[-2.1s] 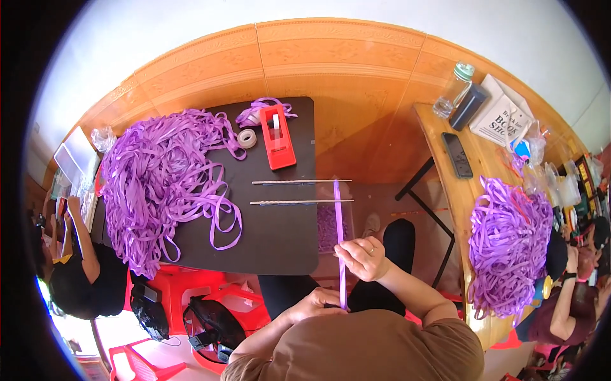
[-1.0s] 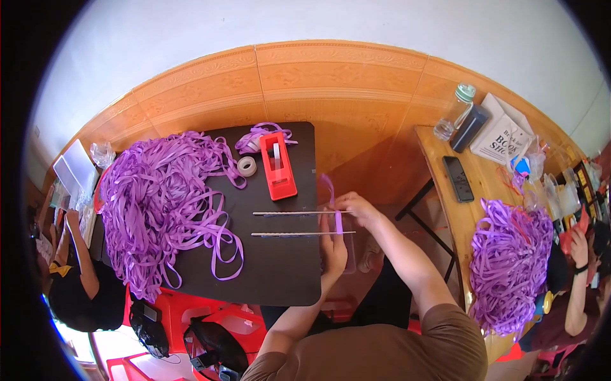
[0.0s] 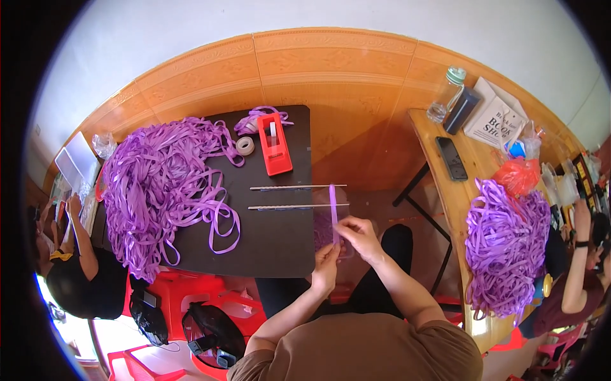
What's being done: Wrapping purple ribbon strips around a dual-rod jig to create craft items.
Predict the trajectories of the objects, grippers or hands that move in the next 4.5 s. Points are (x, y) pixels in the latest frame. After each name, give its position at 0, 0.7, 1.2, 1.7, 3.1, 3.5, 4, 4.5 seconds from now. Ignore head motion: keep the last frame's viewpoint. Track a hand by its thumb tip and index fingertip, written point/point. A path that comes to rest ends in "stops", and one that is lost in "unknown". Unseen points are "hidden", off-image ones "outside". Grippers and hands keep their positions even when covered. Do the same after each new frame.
purple ribbon strip: (334, 211) (335, 215) (334, 215) (334, 216) (335, 194) stops
left hand: (337, 245)/(344, 246) (335, 257)/(342, 261) (336, 260)/(337, 262) (336, 264)/(337, 266) (335, 197)/(324, 184) (334, 200)/(336, 194) (331, 208)/(337, 198) (333, 213)/(339, 205)
right hand: (339, 228)/(338, 229) (333, 241)/(335, 246) (331, 248)/(334, 251) (340, 242)/(334, 234) (330, 181)/(330, 186) (335, 203)/(330, 203) (336, 215)/(332, 213) (338, 214)/(333, 216)

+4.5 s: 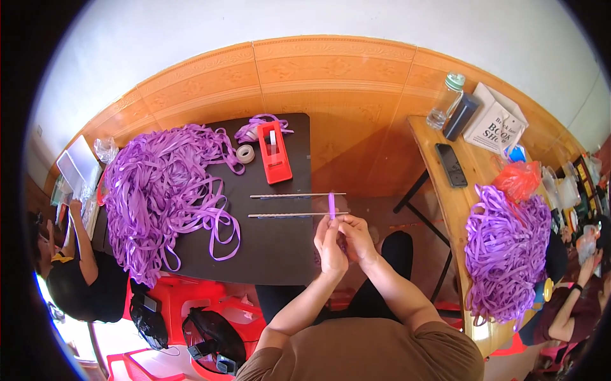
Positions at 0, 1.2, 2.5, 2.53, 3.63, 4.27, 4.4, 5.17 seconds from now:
left hand: (331, 221)/(337, 214) (308, 204)/(343, 207) (312, 208)/(341, 210) (311, 208)/(340, 211) (314, 211)/(340, 213) (318, 210)/(341, 212) (317, 211)/(341, 212) (317, 217)/(339, 214)
right hand: (336, 222)/(332, 224) (273, 149)/(275, 155) (307, 178)/(309, 180) (312, 176)/(313, 180) (333, 204)/(347, 204) (327, 203)/(341, 205) (325, 202)/(345, 206) (337, 209)/(333, 211)

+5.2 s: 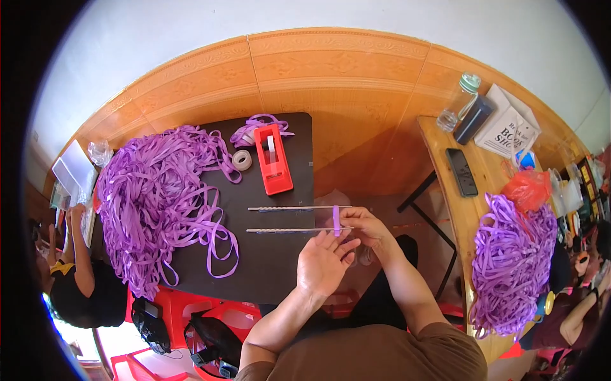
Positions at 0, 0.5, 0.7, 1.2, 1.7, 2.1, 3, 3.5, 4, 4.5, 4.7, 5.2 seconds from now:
purple ribbon strip: (336, 220) (337, 222) (338, 221) (337, 220) (337, 220) (338, 226) (336, 220) (336, 223) (356, 222) hidden hidden hidden
left hand: (320, 233)/(344, 228) (321, 235)/(344, 229) (322, 234)/(345, 228) (324, 233)/(344, 225) (323, 233)/(344, 225) (322, 232)/(343, 226) (321, 234)/(343, 229) (327, 237)/(342, 227) (354, 241)/(362, 234) outside outside outside
right hand: (341, 220)/(337, 222) (326, 223)/(325, 223) (328, 218)/(326, 215) (347, 204)/(340, 198) (347, 199)/(330, 200) (334, 210)/(331, 198) (339, 215)/(329, 200) (333, 207)/(328, 201) (354, 206)/(352, 201) (353, 230)/(352, 224) (358, 239)/(356, 236) (261, 281)/(249, 273)

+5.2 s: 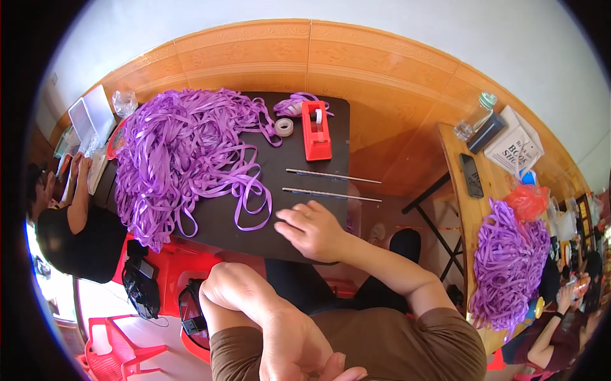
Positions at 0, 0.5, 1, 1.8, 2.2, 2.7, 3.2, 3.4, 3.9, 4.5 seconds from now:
purple ribbon strip: (253, 208) (269, 207) (374, 222) (419, 235) (391, 241) (380, 250) (378, 252) (379, 254) (381, 256) (387, 245)
left hand: outside/(344, 375) (273, 269)/(272, 262) (236, 192)/(243, 182) (377, 260)/(381, 259) (384, 243)/(387, 246) (375, 253)/(379, 247) (375, 253)/(380, 249) (373, 255)/(378, 256) (373, 261)/(375, 261) (377, 249)/(377, 245)
right hand: (291, 237)/(282, 226) (303, 246)/(288, 244) (428, 218)/(430, 214) (471, 210)/(474, 202) (414, 236)/(419, 215) (398, 243)/(395, 233) (383, 253)/(383, 245) (386, 252)/(385, 246) (389, 259)/(390, 252) (397, 243)/(399, 233)

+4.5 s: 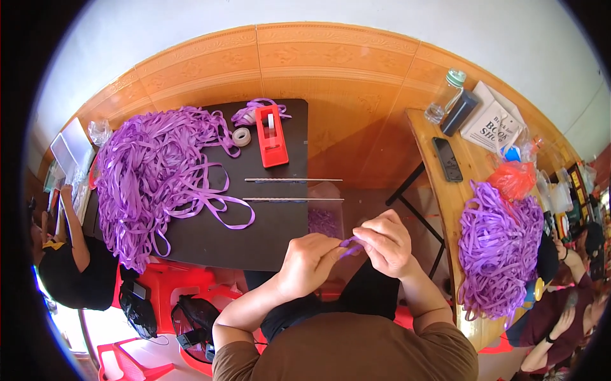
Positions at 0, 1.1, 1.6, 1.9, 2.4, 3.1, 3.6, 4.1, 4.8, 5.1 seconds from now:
purple ribbon strip: (349, 246) (334, 190) (324, 189) (325, 195) (326, 216) (323, 224) (324, 227) (325, 227) (330, 226) (332, 226)
left hand: (339, 251)/(339, 246) (335, 204)/(339, 198) (327, 202)/(332, 196) (327, 211)/(333, 207) (330, 246)/(335, 242) (327, 274)/(329, 268) (327, 276)/(323, 273) (328, 260)/(327, 259) (331, 218)/(333, 214) (330, 219)/(333, 214)
right hand: (361, 242)/(358, 232) (340, 177)/(337, 170) (322, 180)/(320, 174) (322, 191)/(320, 188) (325, 255)/(324, 252) (325, 280)/(321, 274) (326, 278)/(326, 275) (327, 278)/(326, 278) (336, 285)/(335, 283) (344, 270)/(340, 267)

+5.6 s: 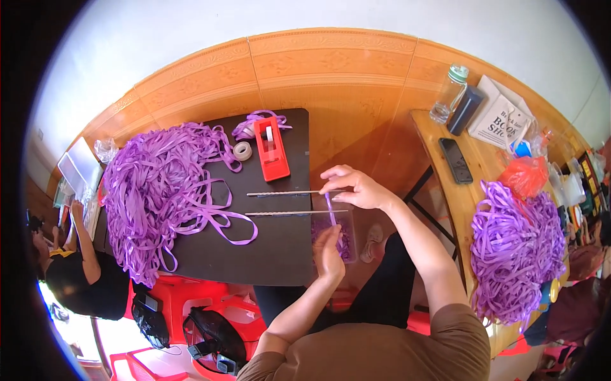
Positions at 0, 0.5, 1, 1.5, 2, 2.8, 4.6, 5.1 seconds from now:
purple ribbon strip: (331, 214) (355, 225) (365, 249) (366, 255) (364, 256) (361, 264) (349, 204) (330, 198)
left hand: (334, 230)/(336, 226) (349, 241)/(349, 238) (357, 249)/(360, 239) (358, 254)/(360, 249) (357, 255)/(358, 251) (358, 259)/(359, 259) (350, 222)/(354, 217) (333, 213)/(337, 207)
right hand: (337, 196)/(326, 189) (370, 219)/(369, 216) (369, 248)/(366, 243) (368, 250)/(369, 250) (366, 249)/(366, 251) (363, 257)/(364, 262) (350, 188)/(351, 179) (325, 185)/(327, 177)

